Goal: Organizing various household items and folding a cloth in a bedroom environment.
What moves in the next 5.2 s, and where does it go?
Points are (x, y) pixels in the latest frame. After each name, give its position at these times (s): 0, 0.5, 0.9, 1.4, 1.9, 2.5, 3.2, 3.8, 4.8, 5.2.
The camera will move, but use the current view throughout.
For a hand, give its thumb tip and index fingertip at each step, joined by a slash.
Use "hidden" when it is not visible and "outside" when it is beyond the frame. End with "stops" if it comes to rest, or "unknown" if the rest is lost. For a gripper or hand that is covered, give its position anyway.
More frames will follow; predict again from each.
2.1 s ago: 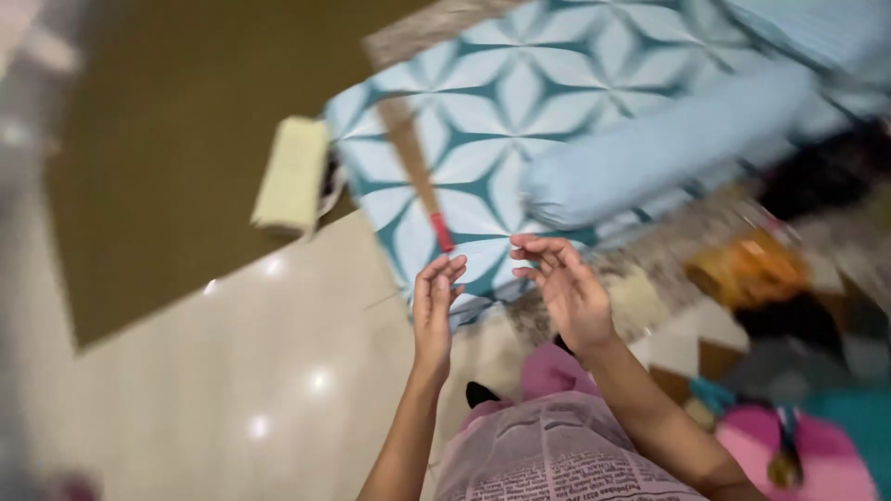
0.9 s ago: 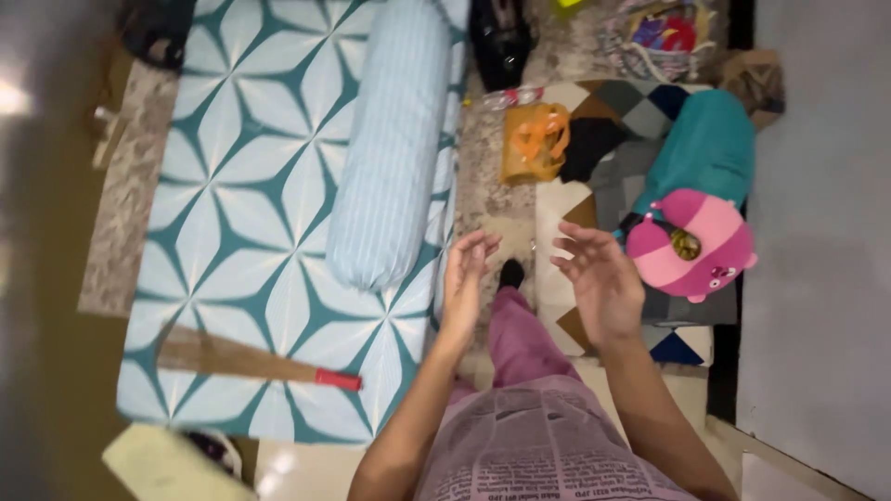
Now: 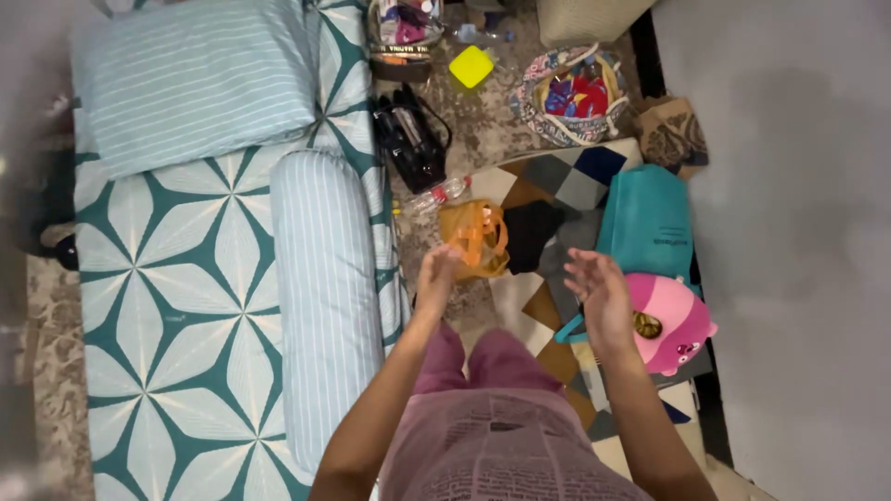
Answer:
black handbag: (411, 136) (411, 136) (411, 136) (403, 140) (438, 161) (461, 287) (568, 472) outside outside (585, 492)
orange bag: (473, 238) (473, 238) (473, 238) (469, 228) (461, 241) (542, 325) outside outside outside outside
left hand: (453, 254)/(451, 249) (428, 211)/(425, 206) (413, 182)/(389, 188) (396, 175)/(386, 179) (424, 180)/(413, 183) (452, 297)/(438, 303) (572, 478)/(563, 465) outside outside outside
right hand: (605, 262)/(584, 257) (519, 230)/(516, 229) (484, 213)/(492, 220) (484, 231)/(486, 230) (493, 242)/(491, 243) (592, 370)/(587, 369) outside outside outside outside

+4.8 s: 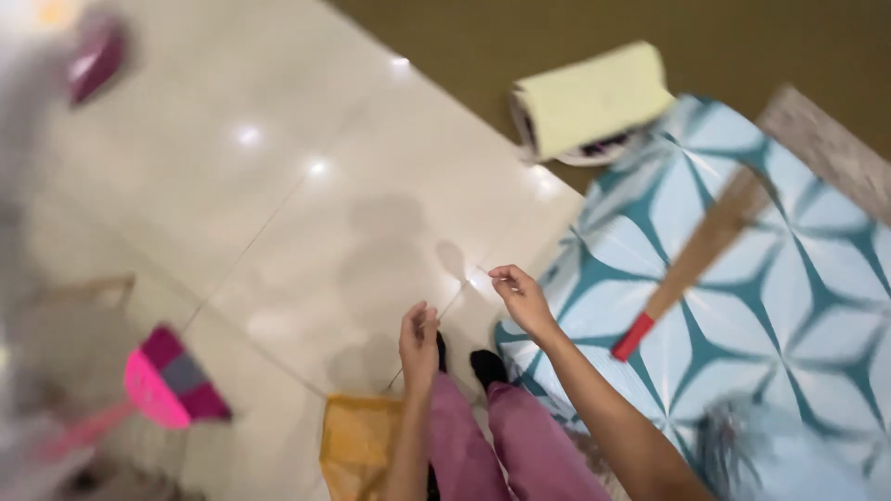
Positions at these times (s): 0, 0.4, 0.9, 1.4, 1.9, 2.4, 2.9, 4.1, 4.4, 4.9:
stick broom with red handle: (696, 257) (696, 257) (687, 259) (585, 248) (864, 390) outside outside outside outside outside
left hand: (431, 315)/(426, 305) (537, 281)/(537, 272) (583, 296)/(585, 290) (598, 316)/(596, 311) (663, 402)/(656, 393) outside outside outside outside outside
right hand: (497, 282)/(492, 278) (596, 315)/(602, 311) (608, 330)/(641, 334) (556, 341)/(565, 336) (624, 494)/(636, 495) outside outside outside outside outside

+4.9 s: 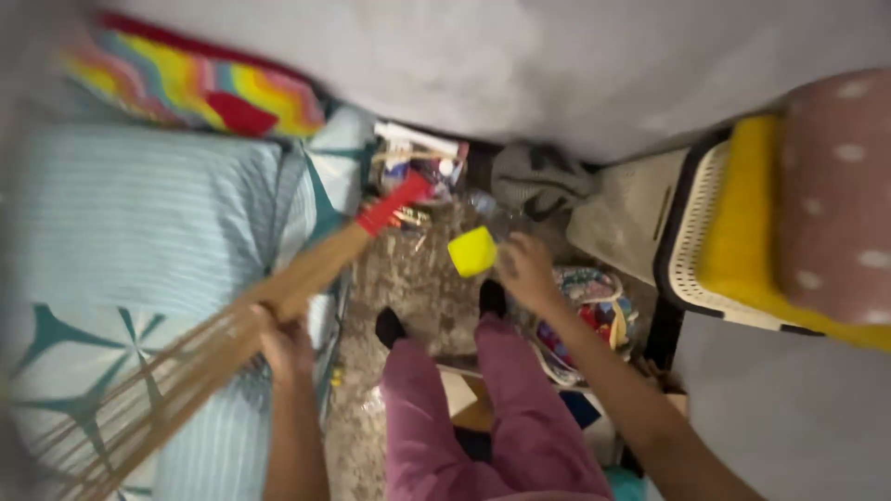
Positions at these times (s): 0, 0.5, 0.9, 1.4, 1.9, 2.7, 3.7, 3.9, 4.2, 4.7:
stick broom with red handle: (258, 317) (309, 257) (309, 257) (309, 257) (309, 257) (309, 257) (370, 220) (365, 213) (370, 227) (515, 213)
container with neon yellow lid: (472, 252) (472, 252) (469, 255) (432, 277) (398, 320) stops
brown zippered pouch: (404, 218) (404, 218) (404, 218) (386, 254) (382, 297) (362, 296) stops
wicker basket of toiletries: (418, 164) (418, 164) (418, 164) (418, 164) (418, 164) (410, 179) (406, 188) (411, 192) (405, 197) (407, 268)
clear water bottle with blue cap: (494, 210) (494, 210) (494, 210) (494, 210) (508, 214) (497, 269) stops
left hand: (249, 311)/(263, 291) (346, 268)/(344, 262) (409, 243)/(401, 243) (395, 272)/(378, 277) (386, 288)/(369, 286) (436, 198)/(435, 195) (431, 217)/(434, 208) (431, 223)/(435, 217) (424, 238)/(428, 228) (421, 299)/(427, 294)
right hand: (498, 271)/(500, 246) (502, 267)/(503, 255) (489, 250)/(492, 231) (450, 285)/(446, 264) (467, 197)/(475, 169) (447, 208)/(443, 203) (417, 183)/(408, 170) (436, 188)/(433, 175) (442, 206)/(432, 191) (544, 235)/(538, 213)

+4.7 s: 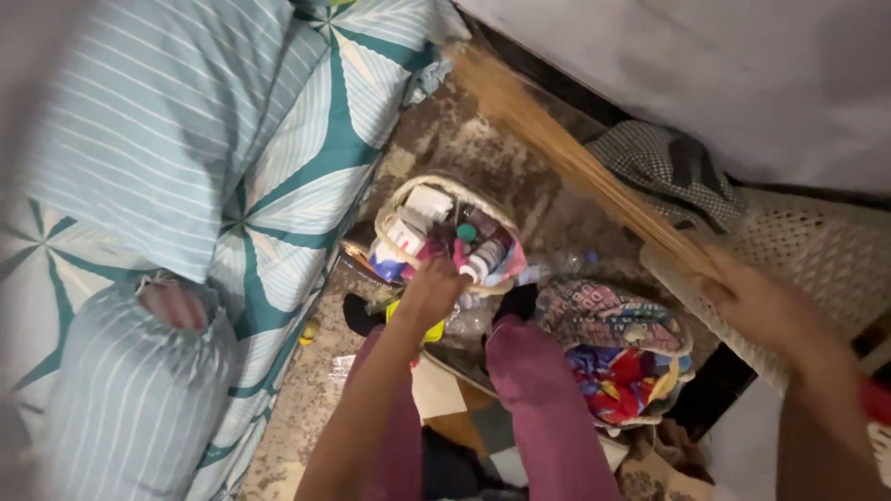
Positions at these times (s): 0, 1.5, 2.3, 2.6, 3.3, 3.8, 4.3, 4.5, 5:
stick broom with red handle: (647, 223) (598, 310) (537, 294) (458, 188) (388, 119) stops
brown zippered pouch: (362, 259) (362, 259) (362, 259) (362, 259) (362, 259) (362, 259) (362, 259) (362, 259) (388, 259)
wicker basket of toiletries: (448, 234) (474, 164) (487, 97) (494, 118) stops
white lotion bottle: (511, 70) (511, 70) (511, 70) (511, 70) (511, 70) (464, 238) (519, 160) (509, 119) (511, 127)
left hand: (457, 287)/(468, 282) (480, 212)/(496, 196) (515, 99)/(521, 73) (428, 136)/(419, 116) (399, 237)/(391, 228) (449, 178)/(410, 167) (432, 221)/(409, 212) (408, 248)/(376, 248) (410, 255)/(386, 268)
right hand: (689, 277)/(687, 236) (623, 351)/(591, 305) (633, 386)/(620, 346) (578, 312)/(565, 264) (461, 167)/(461, 148) (487, 254)/(491, 215) (524, 194)/(537, 183) (502, 178)/(533, 146) (461, 223)/(466, 194)

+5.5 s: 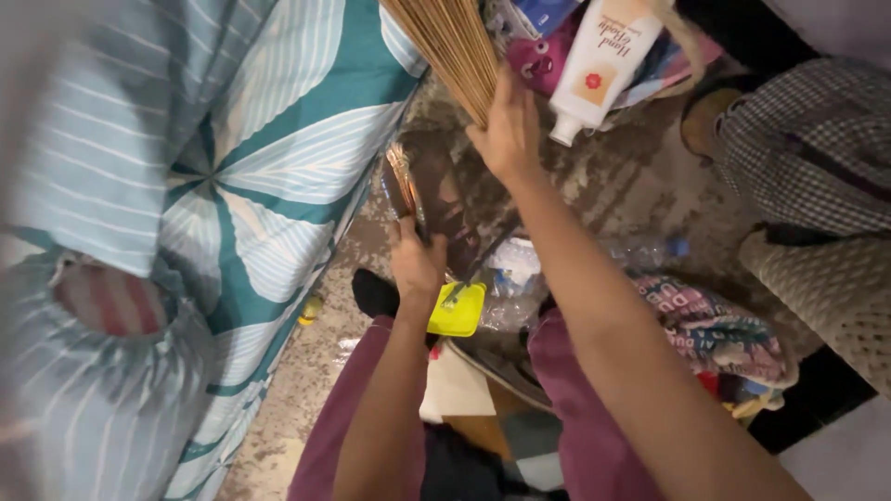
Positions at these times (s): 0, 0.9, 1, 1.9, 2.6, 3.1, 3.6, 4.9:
stick broom with red handle: (452, 49) (533, 338) (553, 354) (650, 315) (714, 333) (638, 202) hidden (565, 100)
container with neon yellow lid: (455, 309) (455, 309) (455, 309) (455, 309) (455, 309) (455, 309) (455, 309) (452, 211)
brown zippered pouch: (429, 202) (417, 267) (421, 279) (488, 229) (494, 119) (507, 114) stops
left hand: (436, 235)/(415, 219) (412, 297)/(387, 272) (416, 289)/(389, 262) (469, 244)/(442, 222) (492, 133)/(470, 125) (471, 212)/(472, 213) (429, 249)/(427, 240) (421, 212)/(414, 216)
right hand: (476, 124)/(509, 52) (573, 395)/(572, 386) (590, 398)/(590, 385) (677, 419)/(673, 408) outside/(739, 476) (650, 393)/(688, 348) unknown

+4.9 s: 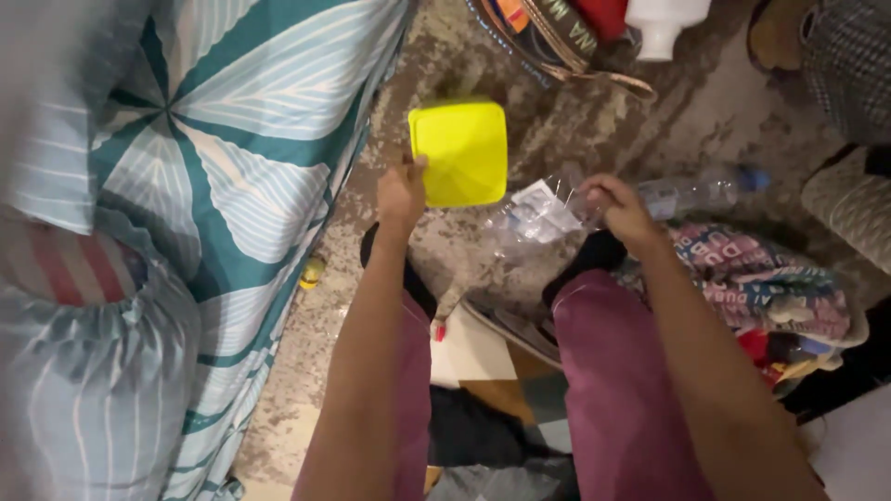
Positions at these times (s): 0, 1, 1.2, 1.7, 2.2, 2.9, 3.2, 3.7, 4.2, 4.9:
stick broom with red handle: (601, 14) (601, 14) outside outside (603, 204) (588, 342) (566, 244) (562, 269) (574, 325) (576, 280)
container with neon yellow lid: (459, 153) (444, 148) (444, 148) (456, 165) (412, 323) (385, 324) (381, 323) (385, 329) (378, 322) (398, 300)
clear plastic packet with white label: (540, 216) (522, 194) (495, 151) (484, 152) (432, 276) (416, 250) (408, 252) (413, 260) (406, 255) (421, 238)
left hand: (425, 157)/(416, 162) (492, 238)/(488, 223) (448, 195)/(435, 193) (450, 187)/(444, 205) (413, 313)/(415, 305) (389, 309)/(400, 324) (391, 302)/(406, 327) (391, 308)/(405, 333) (385, 307)/(402, 328) (396, 286)/(409, 313)
right hand: (589, 193)/(580, 189) (570, 153)/(585, 132) outside (603, 50)/outside (748, 329)/(741, 287) (669, 419)/(668, 401) (667, 349)/(654, 326) (648, 359)/(639, 345) (686, 409)/(677, 383) (678, 358)/(664, 322)

